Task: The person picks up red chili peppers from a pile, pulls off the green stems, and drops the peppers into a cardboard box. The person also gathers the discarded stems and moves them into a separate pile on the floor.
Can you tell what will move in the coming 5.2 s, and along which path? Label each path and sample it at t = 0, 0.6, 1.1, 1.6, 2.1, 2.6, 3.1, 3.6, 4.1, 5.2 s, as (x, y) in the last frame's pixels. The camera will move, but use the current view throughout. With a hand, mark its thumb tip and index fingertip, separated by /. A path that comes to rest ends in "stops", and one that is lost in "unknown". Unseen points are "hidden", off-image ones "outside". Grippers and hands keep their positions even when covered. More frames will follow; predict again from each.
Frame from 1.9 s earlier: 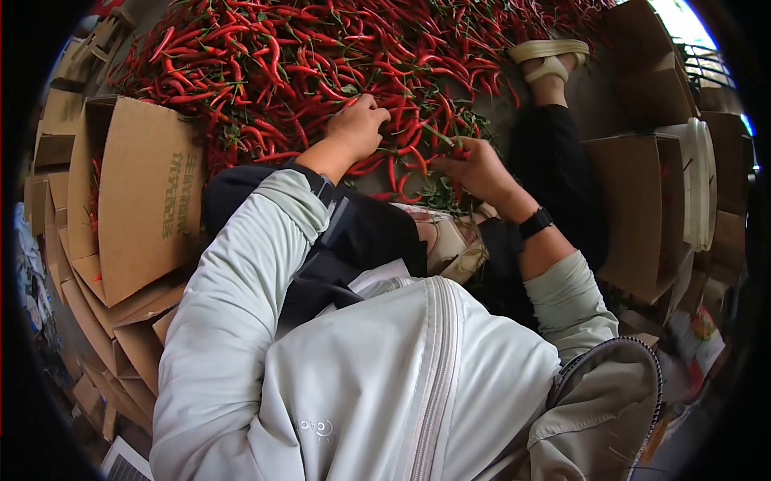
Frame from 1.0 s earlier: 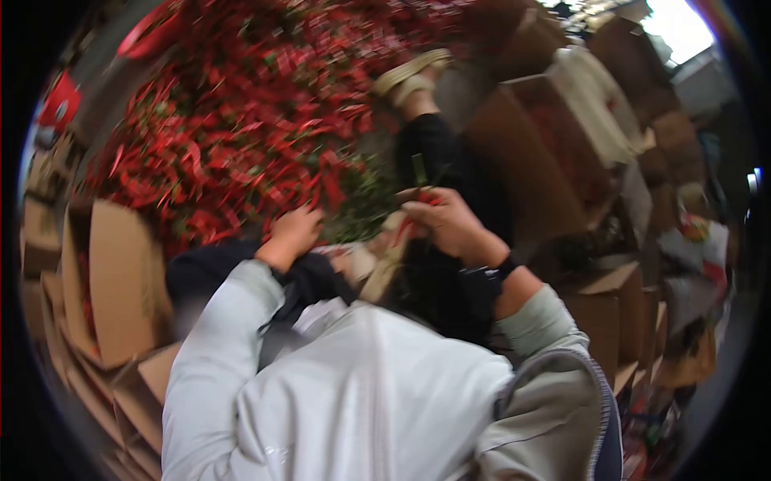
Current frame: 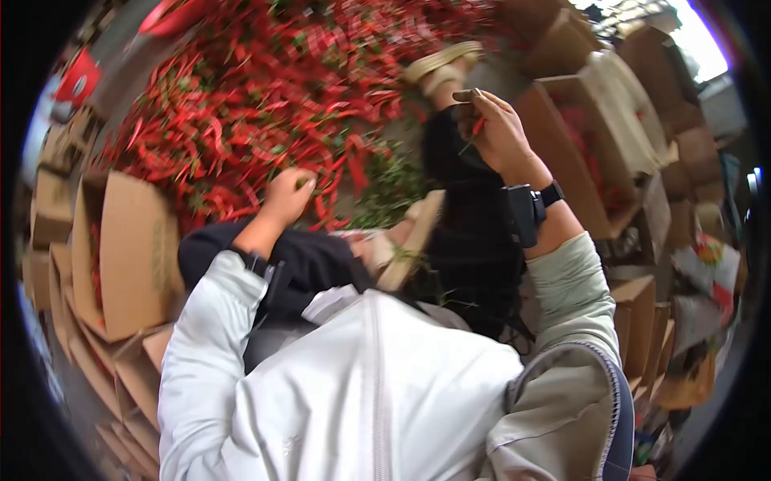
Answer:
small bunch of red chili peppers: (477, 120) (408, 130) (369, 138) (367, 132) (381, 124) (396, 117) (408, 121) (636, 105) (395, 185) (427, 190)
small bunch of red chili peppers: hidden (324, 185) (338, 174) (308, 161) (329, 173) (324, 186) (313, 172) (319, 185) (331, 212) (405, 185)
left hand: (313, 184)/(312, 178) (329, 184)/(327, 179) (332, 192)/(328, 185) (316, 156)/(318, 151) (328, 174)/(329, 160) (315, 190)/(314, 185) (316, 179)/(320, 165) (332, 192)/(325, 173) (338, 197)/(359, 202) (385, 149)/(410, 150)
right hand: (472, 94)/(458, 98) (352, 177)/(364, 173) (361, 150)/(362, 151) (358, 141)/(363, 144) (380, 139)/(373, 133) (383, 129)/(391, 129) (388, 128)/(391, 135) (642, 82)/(639, 81) (371, 200)/(359, 196) (394, 200)/(395, 182)

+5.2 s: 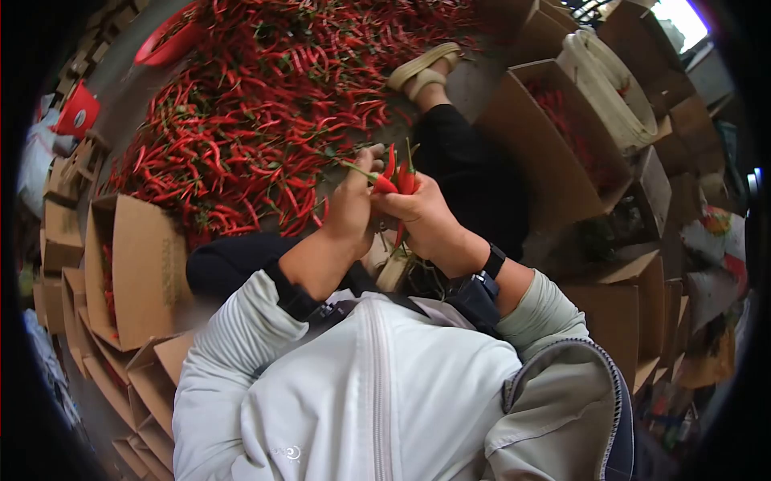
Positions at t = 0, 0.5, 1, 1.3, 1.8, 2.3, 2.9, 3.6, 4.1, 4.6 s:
small bunch of red chili peppers: (405, 183) (599, 154) hidden hidden hidden hidden hidden hidden hidden hidden
bunch of red chilies with stems: hidden hidden hidden hidden hidden (379, 122) (379, 147) (376, 132) (353, 162) (362, 144)
green stems and leaves: (373, 190) (373, 190) (373, 190) (382, 174) (366, 194) (369, 183) stops
left hand: (361, 149)/(388, 149) (312, 176)/(323, 173) (300, 209)/(296, 200) (303, 210)/(297, 205) (306, 204)/(306, 202) (316, 210)/(312, 206) (318, 205)/(306, 200) (311, 208)/(307, 204) (311, 206)/(309, 199) (305, 195)/(306, 192)
right hand: (374, 195)/(374, 179) (595, 123)/(600, 118) (356, 179)/(350, 169) (343, 198)/(347, 192) (355, 167)/(360, 160) (375, 129)/(374, 137) (381, 153)/(384, 150) (376, 140)/(376, 136) (350, 168)/(360, 162) (356, 154)/(356, 149)

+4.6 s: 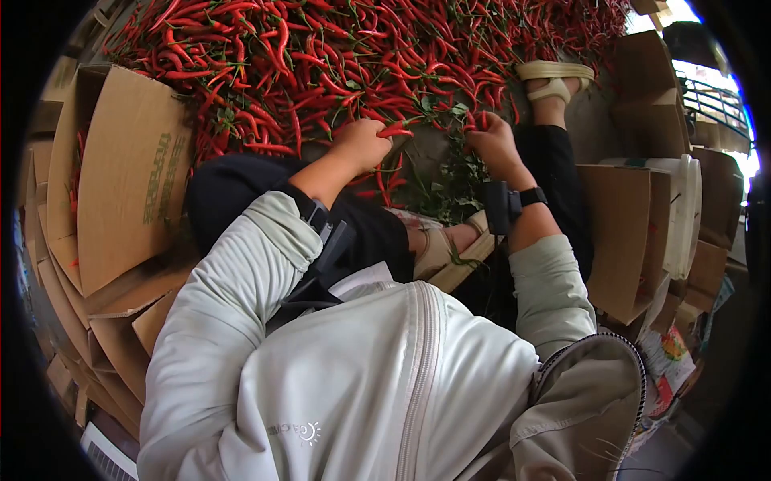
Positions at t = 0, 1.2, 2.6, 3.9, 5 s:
handful of red chili peppers: (390, 130) hidden (391, 152) (387, 121) (500, 183)
bunch of red chilies with stems: (476, 124) (386, 187) (421, 166) (394, 149) (504, 207)
left hand: (381, 145)/(381, 139) (360, 185)/(366, 172) (399, 167)/(369, 154) (368, 121)/(375, 109) (494, 168)/(495, 166)
right hand: (464, 131)/(465, 125) (396, 184)/(394, 177) (429, 166)/(428, 152) (407, 147)/(409, 142) (481, 199)/(479, 178)

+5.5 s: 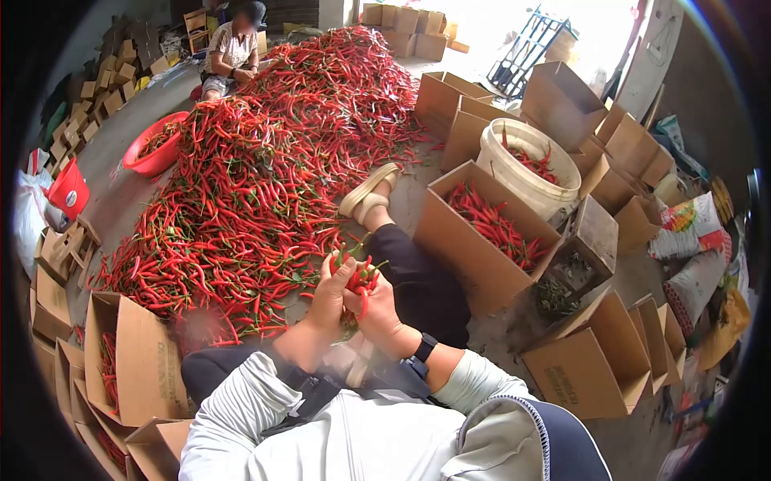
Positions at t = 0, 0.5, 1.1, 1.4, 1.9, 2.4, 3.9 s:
handful of red chili peppers: (349, 272) (532, 197) (488, 234) (488, 234) (488, 234) hidden hidden
left hand: (350, 262)/(348, 255) (343, 270)/(328, 243) (283, 309)/(276, 292) (280, 324)/(274, 308) (280, 323)/(274, 310) (273, 330)/(270, 326) (266, 305)/(262, 300)
right hand: (339, 288)/(347, 270) (510, 218)/(514, 203) (536, 244)/(536, 231) (509, 254)/(505, 230) (515, 250)/(511, 241) (334, 291)/(336, 286) (459, 160)/(453, 157)

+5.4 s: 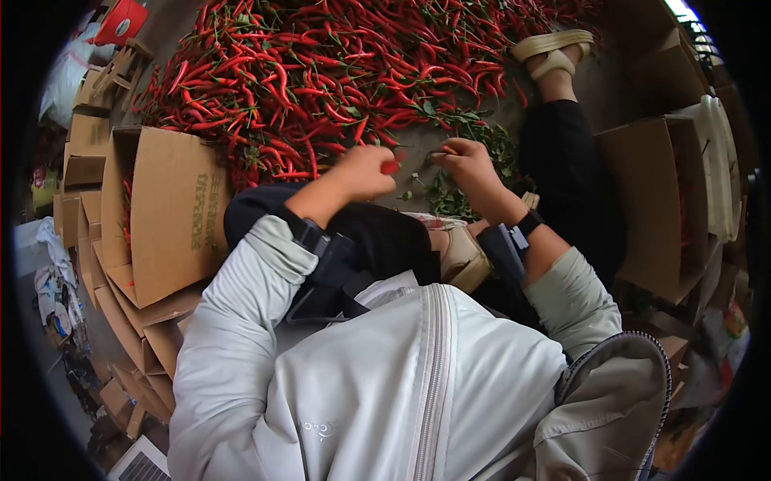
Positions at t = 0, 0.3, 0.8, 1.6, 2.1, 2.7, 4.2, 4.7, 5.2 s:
bunch of long red chili peppers: (389, 167) (351, 150) (369, 148) (352, 132) (349, 107) (370, 141) (387, 123) (366, 136) (407, 175)
leafy bunch of red chili peppers: hidden hidden hidden hidden (402, 107) (422, 118) (465, 133) (465, 142) (461, 171)
left hand: (386, 181)/(386, 169) (352, 159)/(346, 151) (366, 160)/(362, 156) (345, 140)/(343, 130) (353, 112)/(351, 99) (350, 149)/(358, 140) (380, 129)/(381, 117) (365, 126)/(376, 120) (409, 165)/(423, 153)
right hand: (434, 156)/(434, 157) (394, 151)/(395, 142) (418, 158)/(418, 145) (407, 138)/(407, 136) (398, 115)/(408, 112) (428, 143)/(424, 128) (461, 150)/(465, 146) (469, 161)/(475, 148) (432, 178)/(436, 170)

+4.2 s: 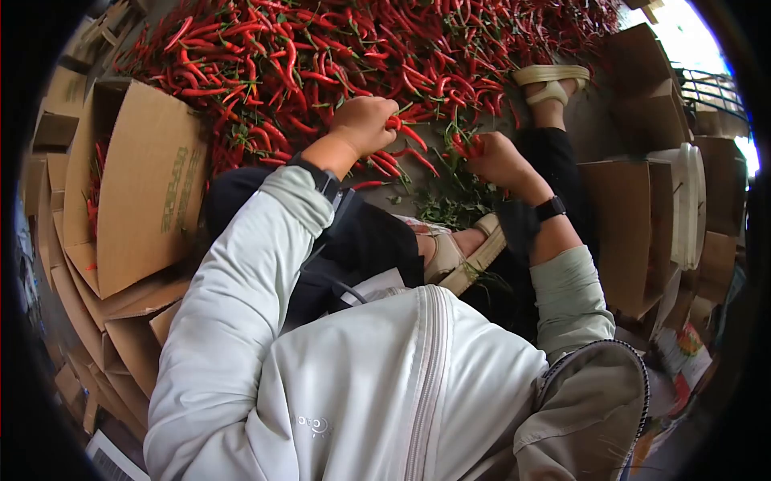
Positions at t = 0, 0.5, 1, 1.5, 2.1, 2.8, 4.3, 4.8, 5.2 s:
bunch of long red chili peppers: (393, 124) (383, 134) (425, 181) (422, 179) (427, 211) (569, 199) (651, 217) hidden hidden
leafy bunch of red chili peppers: (470, 147) (471, 156) (477, 185) (493, 193) (523, 173) (581, 211) hidden hidden hidden
left hand: (385, 128)/(387, 117) (385, 124)/(394, 120) (430, 172)/(441, 161) (441, 185)/(443, 171) (437, 221)/(454, 198) (572, 177)/(580, 180) (413, 187)/(415, 166) (362, 172)/(365, 164) (365, 160)/(369, 152)
right hand: (464, 163)/(467, 159) (474, 175)/(479, 163) (450, 187)/(454, 180) (474, 201)/(470, 197) (494, 185)/(493, 176) (569, 210)/(571, 163) (644, 237)/(642, 216) (566, 189)/(562, 175) (416, 160)/(421, 149)

